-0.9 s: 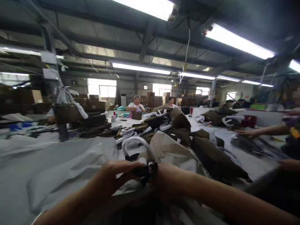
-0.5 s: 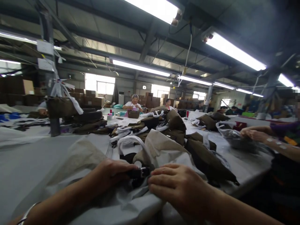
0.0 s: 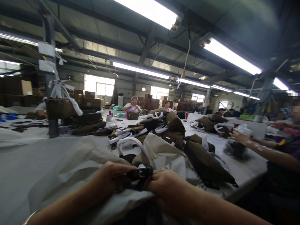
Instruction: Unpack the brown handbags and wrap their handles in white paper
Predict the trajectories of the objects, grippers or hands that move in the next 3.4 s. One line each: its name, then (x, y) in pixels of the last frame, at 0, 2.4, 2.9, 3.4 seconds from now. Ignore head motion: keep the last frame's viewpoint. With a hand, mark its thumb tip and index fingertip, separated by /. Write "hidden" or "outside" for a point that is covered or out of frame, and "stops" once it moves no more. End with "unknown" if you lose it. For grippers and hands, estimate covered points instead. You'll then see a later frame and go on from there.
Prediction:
brown handbag with white-wrapped handles: (136, 176) hidden hidden (137, 155)
large sheet of grey-white stuffing paper: hidden (145, 186) (169, 178) (181, 184)

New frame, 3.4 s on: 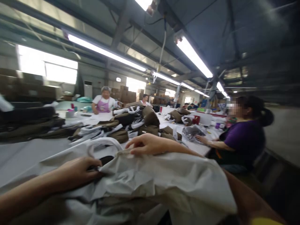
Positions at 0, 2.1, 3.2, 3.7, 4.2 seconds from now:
brown handbag with white-wrapped handles: (104, 162) outside outside outside (91, 210)
large sheet of grey-white stuffing paper: (155, 184) (84, 154) (113, 189) (113, 194) (122, 200)
left hand: (98, 175)/(99, 176) (49, 150)/(92, 145) outside (78, 177)/(86, 178) (70, 152)/(76, 147)
right hand: (129, 154)/(124, 149) (78, 179)/(81, 137) unknown

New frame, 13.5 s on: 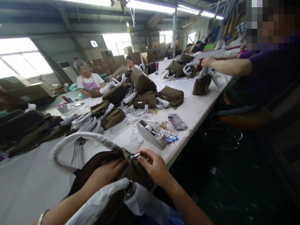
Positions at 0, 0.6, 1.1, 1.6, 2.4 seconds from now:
brown handbag with white-wrapped handles: (112, 191) (103, 203) (102, 209) (101, 210) outside
large sheet of grey-white stuffing paper: hidden (86, 217) (96, 216) hidden hidden
right hand: (138, 157)/(137, 155) (137, 156)/(140, 151) (134, 154)/(136, 154) (143, 143)/(147, 140) (114, 177)/(109, 167)

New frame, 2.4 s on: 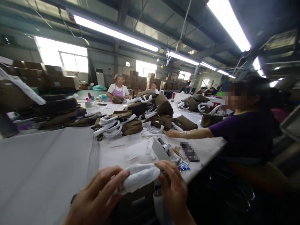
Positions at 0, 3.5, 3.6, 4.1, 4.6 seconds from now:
brown handbag with white-wrapped handles: (129, 205) (120, 176) (119, 177) (113, 197) (115, 196)
small strip of tape: hidden (155, 141) (154, 142) (126, 171) (125, 169)
left hand: (116, 187)/(122, 173) (119, 151)/(113, 163) (120, 151)/(115, 162) (126, 165)/(122, 160) (108, 153)/(115, 153)
right hand: (161, 175)/(160, 165) (150, 145)/(150, 145) (156, 144)/(154, 144) (127, 171)/(125, 170) (125, 166)/(124, 176)

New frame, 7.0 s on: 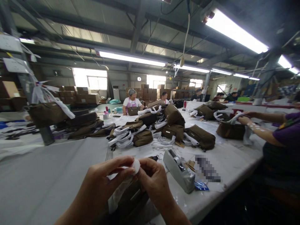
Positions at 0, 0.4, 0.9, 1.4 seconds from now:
brown handbag with white-wrapped handles: (129, 203) (130, 201) (123, 201) (129, 196)
small strip of tape: (136, 165) (134, 162) (131, 157) (133, 155)
left hand: (133, 169)/(133, 164) (132, 166)/(133, 165) (117, 143)/(120, 141) (136, 162)/(135, 155)
right hand: (130, 169)/(130, 168) (135, 166)/(136, 162) (141, 170)/(136, 167) (163, 164)/(159, 159)

